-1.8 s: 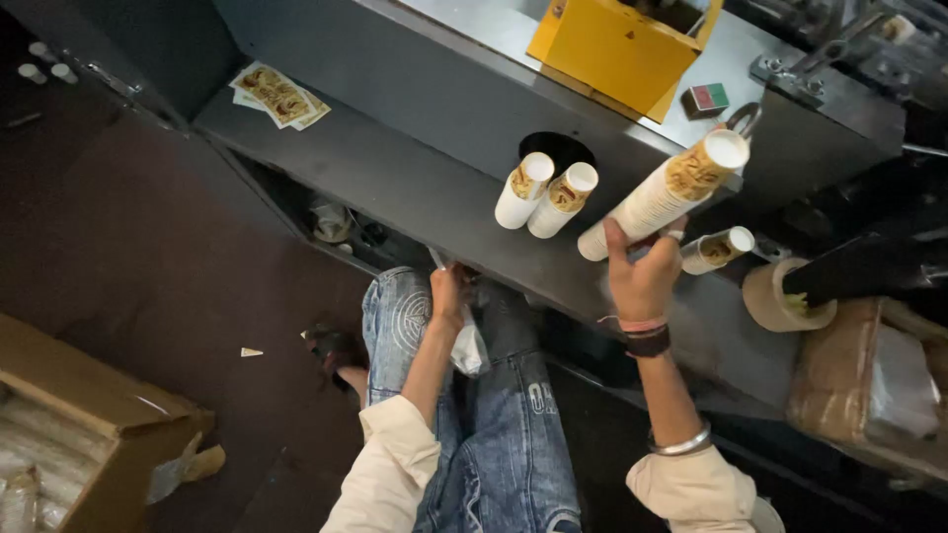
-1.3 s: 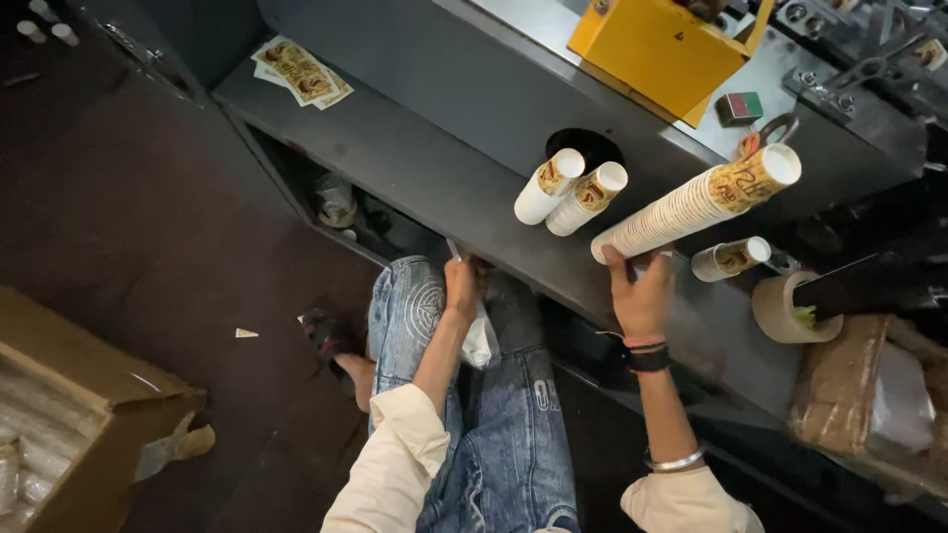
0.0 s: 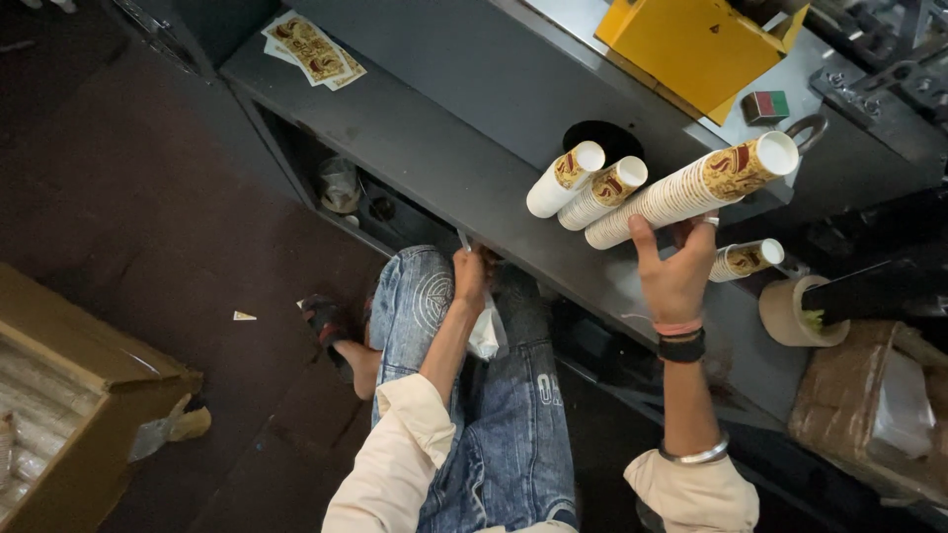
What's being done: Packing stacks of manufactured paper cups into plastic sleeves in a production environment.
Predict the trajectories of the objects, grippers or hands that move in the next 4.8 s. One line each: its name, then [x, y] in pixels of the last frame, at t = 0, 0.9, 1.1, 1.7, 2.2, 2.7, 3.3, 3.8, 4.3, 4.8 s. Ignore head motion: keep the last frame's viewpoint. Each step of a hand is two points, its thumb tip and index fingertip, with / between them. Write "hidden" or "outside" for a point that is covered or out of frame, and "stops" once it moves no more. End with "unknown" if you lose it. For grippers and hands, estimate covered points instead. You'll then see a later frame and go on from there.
stack of printed paper cups: [689, 191] [628, 218] stops
stack of printed paper cups: hidden [698, 265] [676, 257] [668, 242] [651, 245] [651, 245] [651, 245] [651, 245] [660, 244] [689, 261]
short stack of printed paper cups: hidden hidden hidden hidden [730, 224] [802, 257] [834, 265] [771, 252] stops
right hand: [634, 222]/[672, 201] [678, 274]/[738, 243] [659, 270]/[692, 259] [665, 248]/[715, 211] [691, 239]/[747, 202] [748, 256]/[823, 236] [793, 257]/[852, 254] [714, 274]/[804, 277] [651, 240]/[702, 213] [679, 269]/[712, 242]

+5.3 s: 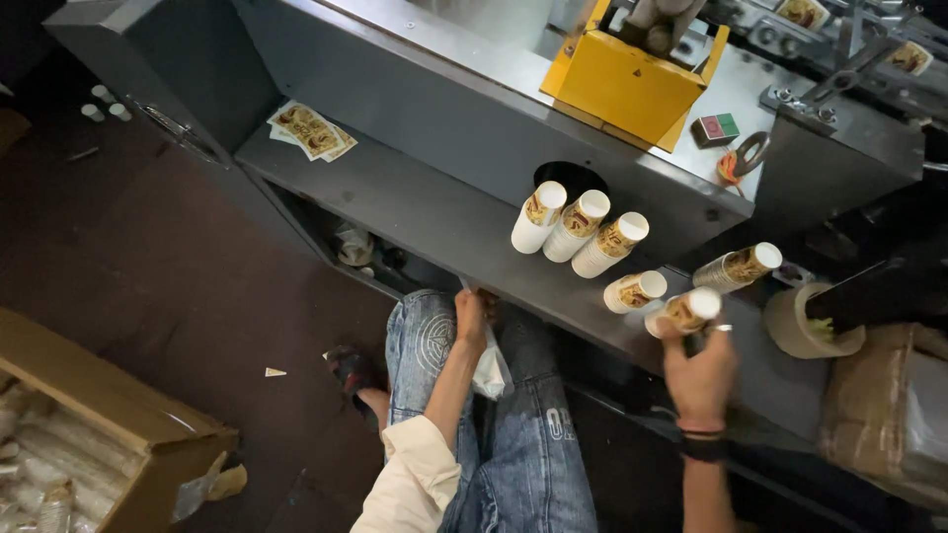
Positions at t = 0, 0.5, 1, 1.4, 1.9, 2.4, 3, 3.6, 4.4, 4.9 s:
bundle of clear plastic sleeves: [487, 355] [487, 354] [487, 354] [487, 355] [488, 355] [490, 354] [488, 356] [490, 359] [512, 402] [510, 406]
stack of printed paper cups: [683, 312] [680, 318] [683, 317] [683, 314] [680, 315] [673, 315] [707, 316] [658, 267] [658, 285] [658, 285]
left hand: [478, 282]/[490, 297] [479, 290]/[489, 295] [474, 278]/[488, 295] [476, 282]/[487, 294] [479, 284]/[487, 296] [481, 287]/[489, 295] [476, 282]/[487, 297] [476, 284]/[486, 297] [527, 423]/[517, 399] [536, 417]/[531, 414]
right hand: [674, 319]/[706, 306] [661, 321]/[705, 296] [654, 322]/[689, 310] [660, 320]/[696, 316] [677, 318]/[710, 295] [662, 291]/[677, 283] [663, 328]/[702, 313] [620, 297]/[665, 276] [519, 409]/[519, 407] [537, 400]/[537, 389]

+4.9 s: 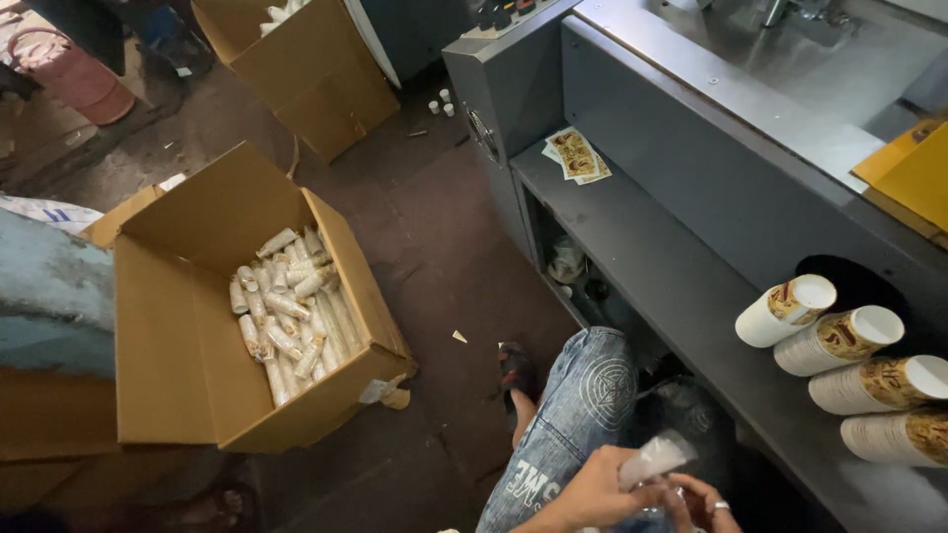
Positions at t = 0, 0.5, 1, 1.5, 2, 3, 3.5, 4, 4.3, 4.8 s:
bundle of clear plastic sleeves: [640, 466] [626, 458] [620, 454] [625, 468] outside [679, 469] [572, 473] [473, 461] [401, 442] [616, 476]
stack of printed paper cups: [898, 438] [898, 438] [898, 438] [898, 438] [898, 438] [672, 518] [576, 520] [510, 465] [244, 318] hidden
left hand: [664, 494]/[660, 489] [641, 478]/[645, 473] [649, 479]/[656, 471] [659, 503]/[657, 496] outside [723, 472]/[727, 475] [602, 497]/[612, 491] [485, 408]/[498, 410] [369, 394]/[385, 378] [647, 488]/[654, 469]
right hand: [672, 491]/[678, 479] [655, 484]/[655, 471] [665, 479]/[658, 459] [701, 502]/[680, 508] outside [774, 511]/[742, 506] [686, 459]/[661, 460] [621, 482]/[627, 453] [627, 478]/[626, 458] [659, 467]/[665, 447]

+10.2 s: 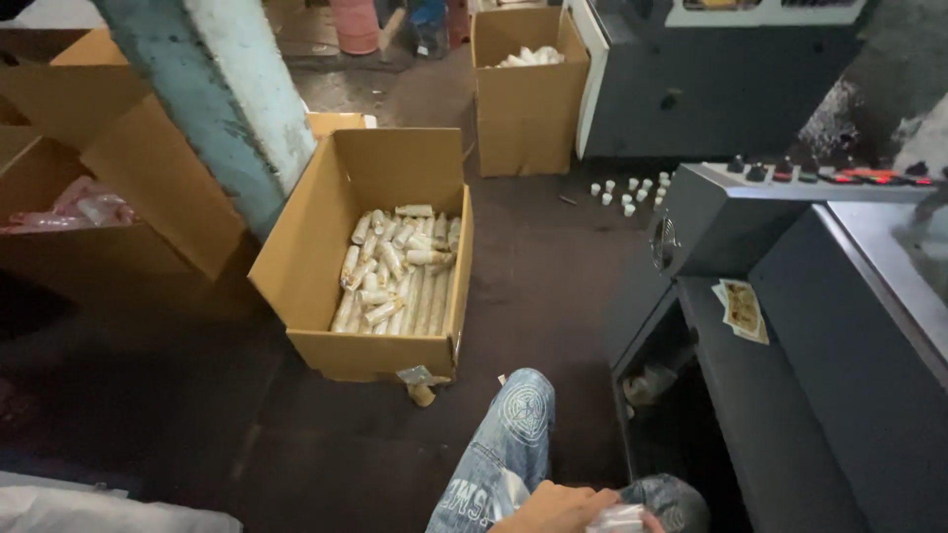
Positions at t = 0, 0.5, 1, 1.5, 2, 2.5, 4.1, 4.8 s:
bundle of clear plastic sleeves: [615, 520] [618, 521] outside [557, 529] outside outside outside [552, 530]
clear plastic sleeve: hidden hidden hidden outside [611, 506] [639, 497] outside outside
left hand: [594, 522]/[610, 495] outside outside outside outside outside outside outside

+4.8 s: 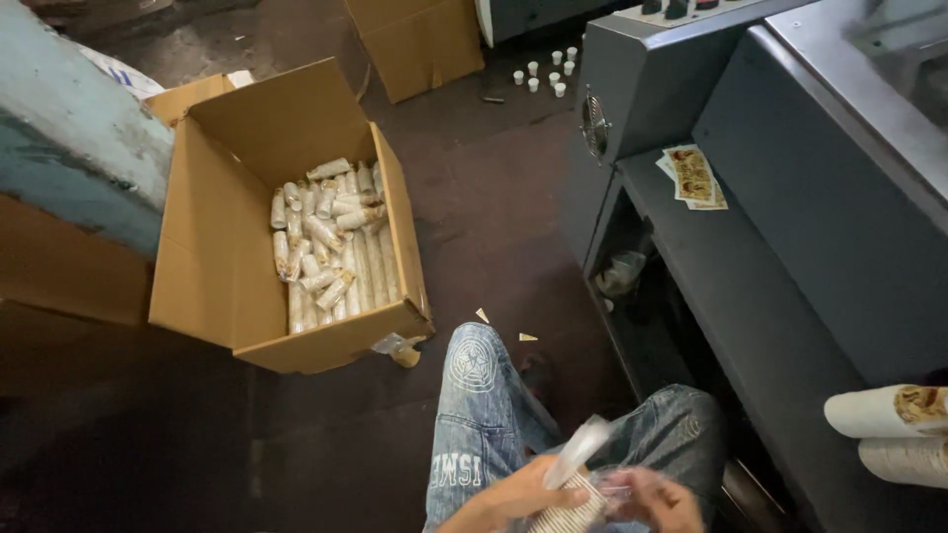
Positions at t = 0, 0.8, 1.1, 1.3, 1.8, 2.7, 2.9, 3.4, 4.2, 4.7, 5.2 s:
bundle of clear plastic sleeves: [570, 459] [418, 387] [577, 451] [604, 476] [599, 451] [595, 449] [591, 448] [592, 460] [865, 485] [746, 530] [634, 483]
stack of printed paper cups: [567, 511] [324, 232] [324, 232] [324, 232] [324, 232] [324, 232] [324, 232] hidden hidden hidden hidden
stack of printed paper cups: [905, 459] [905, 459] [905, 459] [905, 459] [905, 459] [905, 459] [905, 459] [905, 459] [905, 459] outside outside
clear plastic sleeve: [585, 503] [324, 232] [324, 232] [324, 232] [324, 232] [324, 232] [324, 232] hidden hidden hidden hidden
clear plastic sleeve: hidden hidden hidden hidden [639, 485] [635, 505] [620, 499] outside [933, 516] outside outside
left hand: [586, 496]/[596, 490] [413, 347]/[429, 332] [577, 463]/[589, 436] [596, 497]/[616, 442] [624, 483]/[617, 477] [617, 473]/[624, 467] [617, 478]/[618, 464] [620, 506]/[615, 506] outside [806, 511]/[802, 512] [658, 524]/[655, 524]
right hand: [633, 468]/[615, 480] [681, 480]/[673, 469] [620, 483]/[620, 468] [632, 493]/[641, 478] [669, 482]/[665, 466] unknown

